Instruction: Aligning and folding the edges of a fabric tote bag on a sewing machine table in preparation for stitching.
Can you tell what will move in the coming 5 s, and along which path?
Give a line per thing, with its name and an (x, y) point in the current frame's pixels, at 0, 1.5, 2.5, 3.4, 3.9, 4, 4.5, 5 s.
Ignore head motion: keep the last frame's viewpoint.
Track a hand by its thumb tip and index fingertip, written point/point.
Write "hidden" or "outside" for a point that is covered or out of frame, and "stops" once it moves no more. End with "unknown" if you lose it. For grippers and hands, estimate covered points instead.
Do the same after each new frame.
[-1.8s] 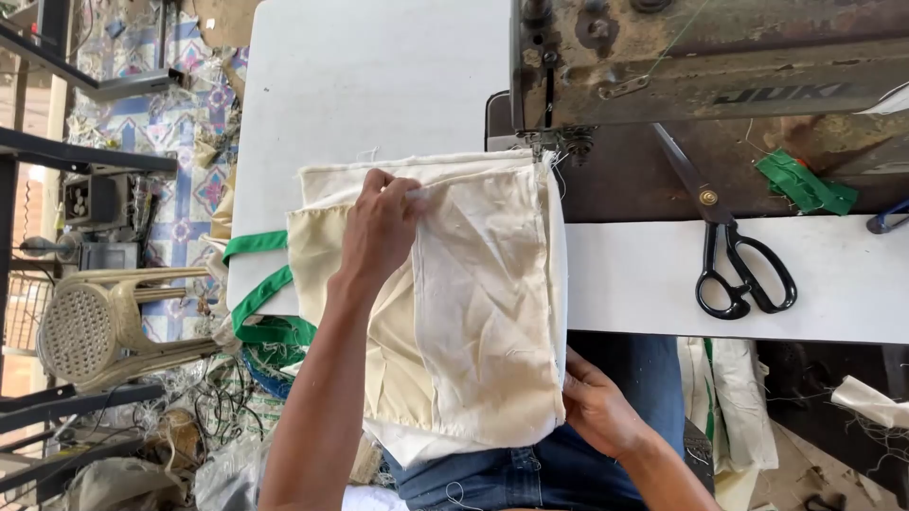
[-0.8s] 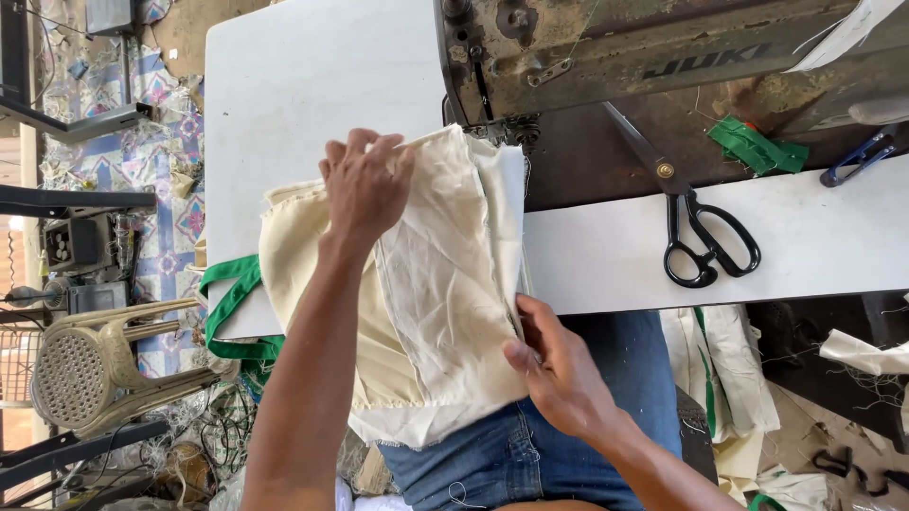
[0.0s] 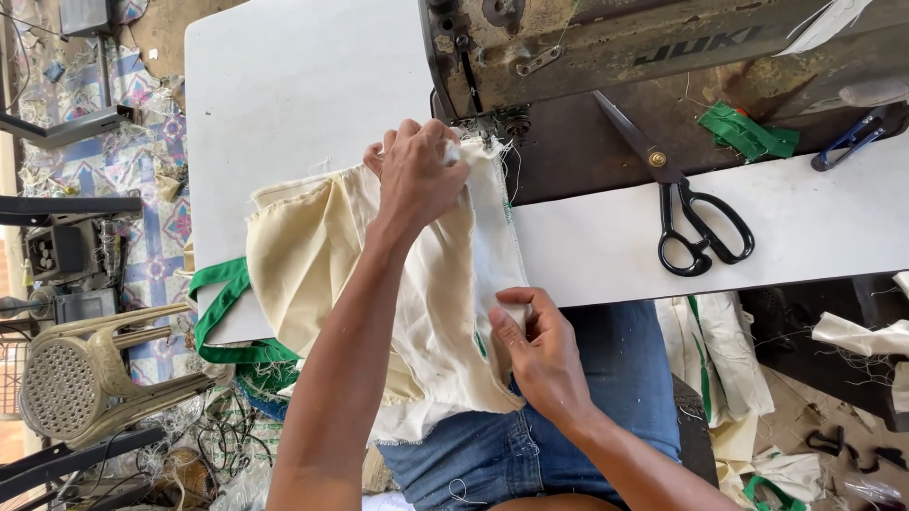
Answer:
left hand: (455, 165)/(453, 146) (469, 153)/(467, 145) (475, 157)/(475, 151) (475, 158)/(468, 152) (477, 156)/(470, 154) (477, 157)/(467, 154) (481, 158)/(468, 147) (474, 148)/(473, 144)
right hand: (494, 313)/(497, 301) (529, 218)/(492, 207) (521, 218)/(496, 213) (518, 222)/(496, 212) (517, 217)/(499, 218) (516, 215)/(500, 216) (519, 214)/(497, 215) (527, 214)/(505, 220)

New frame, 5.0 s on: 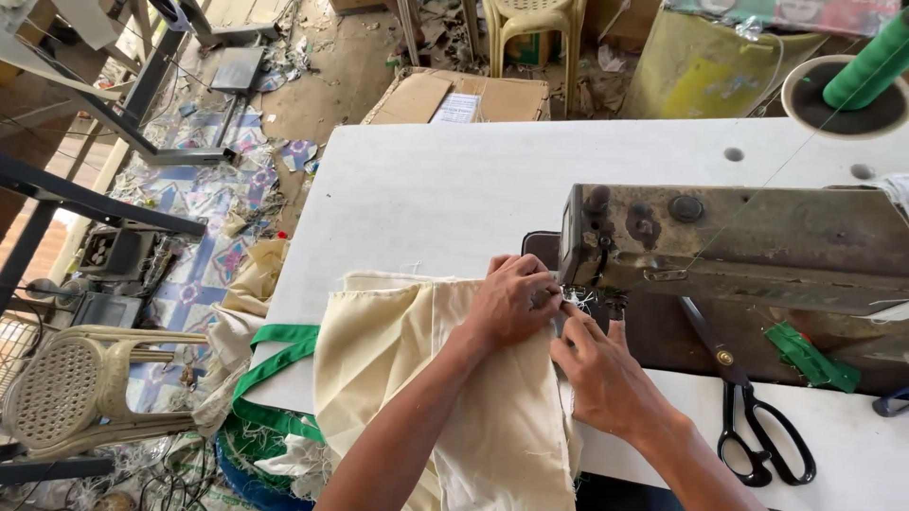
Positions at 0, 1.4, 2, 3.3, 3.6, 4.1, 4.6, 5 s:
cream tote bag with green handles: (443, 397) (443, 382) (475, 334) (461, 385) (463, 385) (474, 399) stops
left hand: (559, 295)/(558, 291) (556, 295)/(552, 292) (579, 400)/(573, 353) outside outside outside outside outside
right hand: (593, 366)/(572, 366) (573, 357)/(566, 356) (586, 390)/(570, 352) outside (559, 504)/(581, 502) outside outside outside

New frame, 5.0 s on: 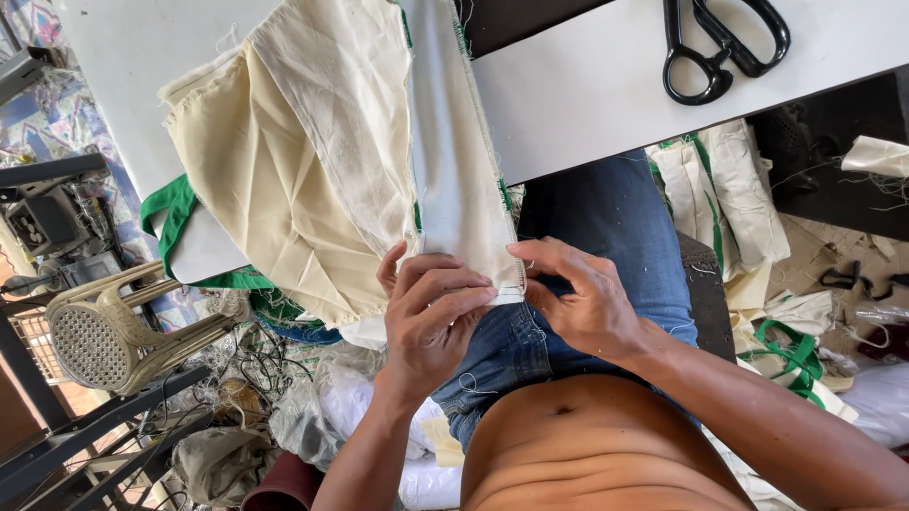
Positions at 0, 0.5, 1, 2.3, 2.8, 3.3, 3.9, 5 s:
cream tote bag with green handles: (338, 168) (335, 165) (318, 187) (313, 172) (297, 133) (335, 157) (366, 144) (290, 120)
left hand: (495, 296)/(495, 297) (501, 289)/(500, 293) (487, 131)/(496, 123) (429, 112)/(439, 46) (411, 51)/outside (143, 287)/(140, 299) (161, 285)/(155, 290) (461, 116)/(426, 121)
right hand: (517, 279)/(515, 240) (520, 277)/(499, 277) (518, 275)/(503, 280) (483, 273)/(480, 270) (475, 202)/(483, 212) (531, 200)/(513, 213) (560, 163)/(549, 165) (486, 220)/(480, 221)

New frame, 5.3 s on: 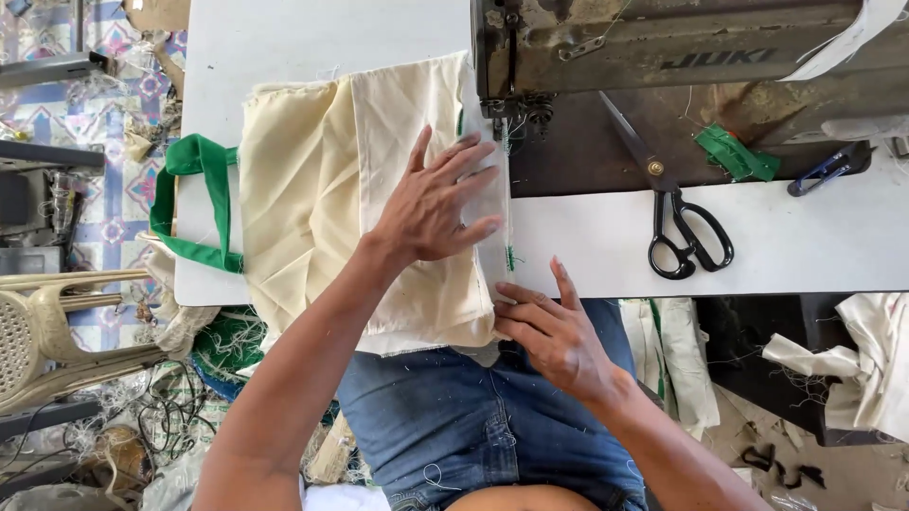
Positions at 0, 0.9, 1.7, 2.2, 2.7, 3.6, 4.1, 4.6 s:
cream tote bag with green handles: (366, 206) (368, 187) (374, 186) (369, 181) (363, 173) (360, 140) stops
left hand: (501, 224)/(499, 177) (487, 197)/(495, 162) (497, 249)/(501, 216) (481, 248)/(505, 221) (479, 242)/(506, 212) (487, 207)/(485, 200) (469, 216)/(490, 182) (467, 206)/(489, 165)
right hand: (505, 328)/(492, 325) (507, 297)/(502, 300) (507, 296)/(499, 293) (504, 297)/(494, 295) (502, 282)/(496, 285) (497, 223)/(489, 228) (493, 230)/(493, 235) (489, 221)/(491, 227)

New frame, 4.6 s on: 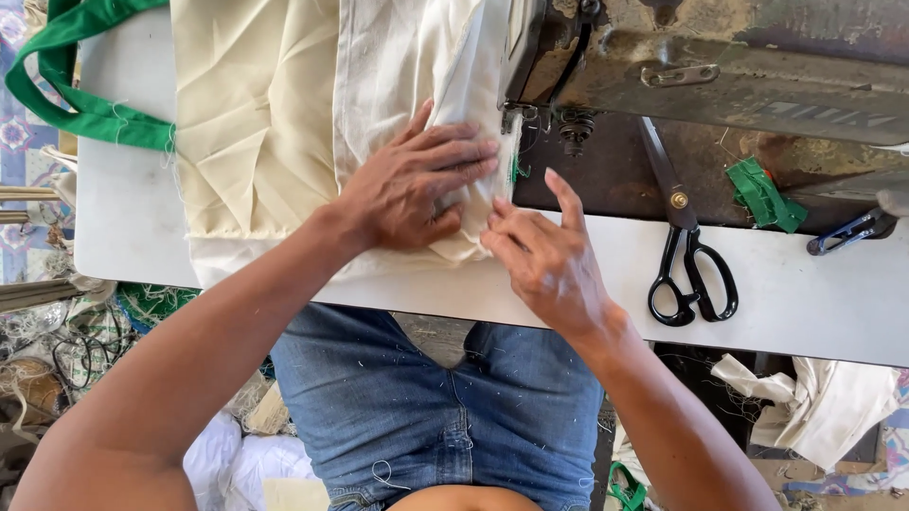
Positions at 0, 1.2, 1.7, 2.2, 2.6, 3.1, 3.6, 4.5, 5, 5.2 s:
cream tote bag with green handles: (338, 97) (350, 75) (352, 63) (350, 60) (345, 68) (354, 74) (354, 76) (357, 29) stops
left hand: (461, 208)/(494, 163) (499, 207)/(487, 199) (489, 169)/(463, 182) (482, 159)/(458, 179) (498, 200)/(475, 200) (508, 212)/(485, 209) (510, 247)/(504, 183) (501, 212)/(509, 146) (507, 168)/(498, 169) (497, 154)/(491, 160)
right hand: (486, 236)/(486, 241) (502, 185)/(504, 189) (508, 186)/(499, 156) (502, 189)/(506, 194) (502, 216)/(505, 205) (493, 270)/(506, 214) (485, 284)/(512, 218) (485, 252)/(508, 178) (485, 256)/(509, 173) (483, 258)/(504, 167)

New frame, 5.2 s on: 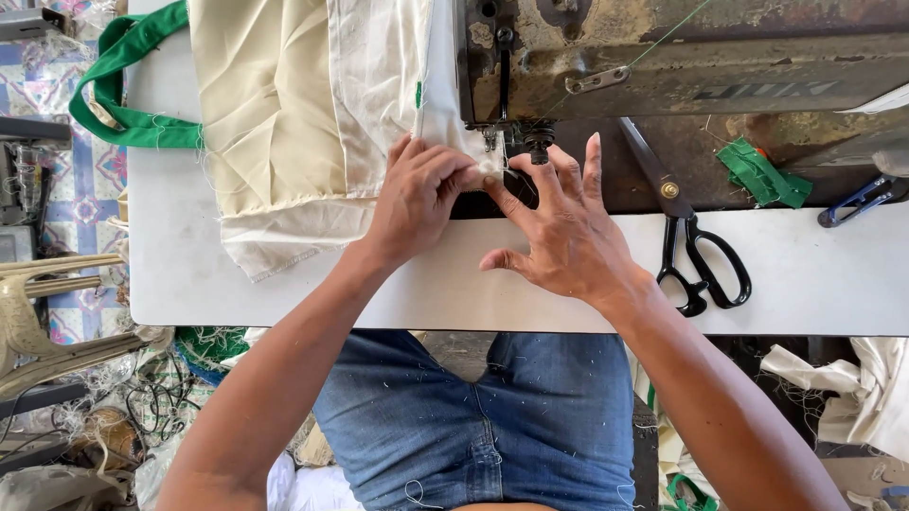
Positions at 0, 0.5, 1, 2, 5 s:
cream tote bag with green handles: (334, 85) (335, 80) (334, 77) (327, 65) (316, 137)
left hand: (477, 171)/(474, 177) (487, 182)/(477, 183) (492, 187)/(482, 183) (486, 194)/(482, 156) (355, 180)/(294, 143)
right hand: (476, 269)/(486, 181) (474, 268)/(491, 190) (470, 271)/(494, 191) (468, 244)/(491, 163) unknown

